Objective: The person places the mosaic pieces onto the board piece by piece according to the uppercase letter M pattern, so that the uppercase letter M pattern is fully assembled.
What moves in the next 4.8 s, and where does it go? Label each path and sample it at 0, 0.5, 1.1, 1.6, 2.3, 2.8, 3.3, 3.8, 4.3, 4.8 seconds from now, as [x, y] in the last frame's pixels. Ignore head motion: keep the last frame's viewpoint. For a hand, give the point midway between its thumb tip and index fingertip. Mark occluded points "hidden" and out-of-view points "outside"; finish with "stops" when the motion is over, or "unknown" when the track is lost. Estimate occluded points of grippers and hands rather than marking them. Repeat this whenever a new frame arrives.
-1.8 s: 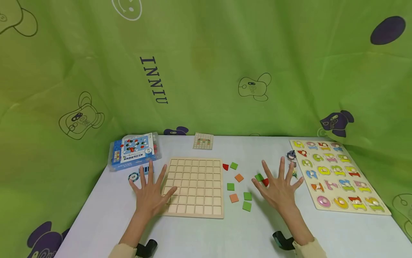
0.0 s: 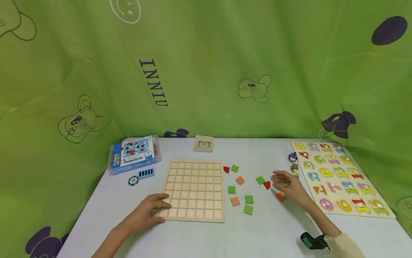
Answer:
red quarter-circle tile: [267, 185] [265, 185] [255, 191] [254, 190] [253, 190] [251, 189] [248, 186] stops
right hand: [274, 179] [271, 182] [260, 189] [258, 191] [255, 191] [255, 189] [248, 187] stops

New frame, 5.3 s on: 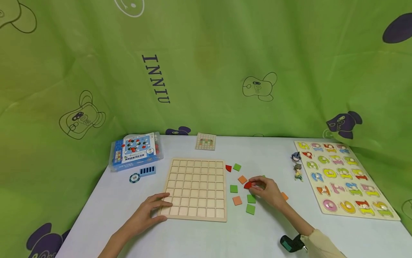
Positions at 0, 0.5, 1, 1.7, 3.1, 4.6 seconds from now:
red quarter-circle tile: [248, 185] [249, 183] [249, 182] [242, 177] [219, 173] [187, 174]
right hand: [250, 187] [251, 184] [252, 182] [245, 178] [222, 174] [188, 175]

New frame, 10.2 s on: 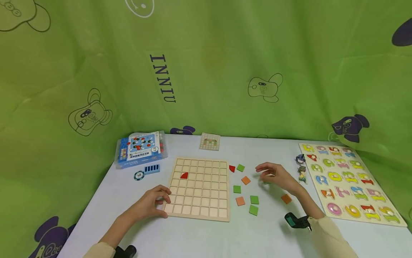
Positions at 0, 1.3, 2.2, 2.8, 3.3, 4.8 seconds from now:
green square tile: hidden [267, 180] [267, 177] [266, 173] [259, 173] [231, 174]
right hand: [259, 174] [271, 180] [271, 178] [270, 175] [263, 176] [234, 176]

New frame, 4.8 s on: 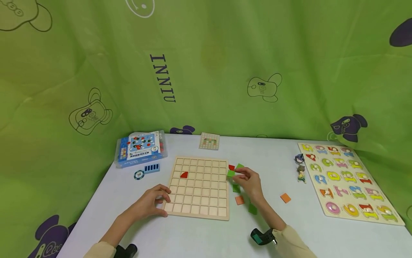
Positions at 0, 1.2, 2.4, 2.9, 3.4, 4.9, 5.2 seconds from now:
green square tile: [230, 173] [204, 173] [193, 175] stops
right hand: [233, 175] [206, 175] [194, 175] [194, 175] [199, 174] [277, 187] [290, 193]

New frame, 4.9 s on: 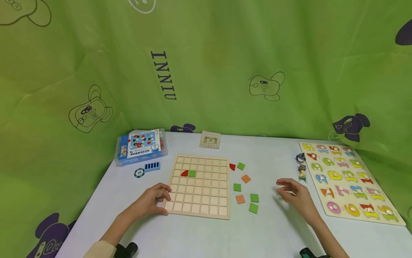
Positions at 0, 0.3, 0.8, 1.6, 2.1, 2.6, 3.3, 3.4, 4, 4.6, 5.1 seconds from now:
orange square tile: [286, 197] [286, 197] [286, 197] [286, 195] [288, 193] [285, 186] [269, 181] [267, 180] [248, 178] [234, 175] [221, 172]
right hand: [278, 187] [291, 193] [292, 201] [290, 198] [293, 194] [289, 187] [274, 183] [271, 183] [254, 179] [238, 177] [224, 173]

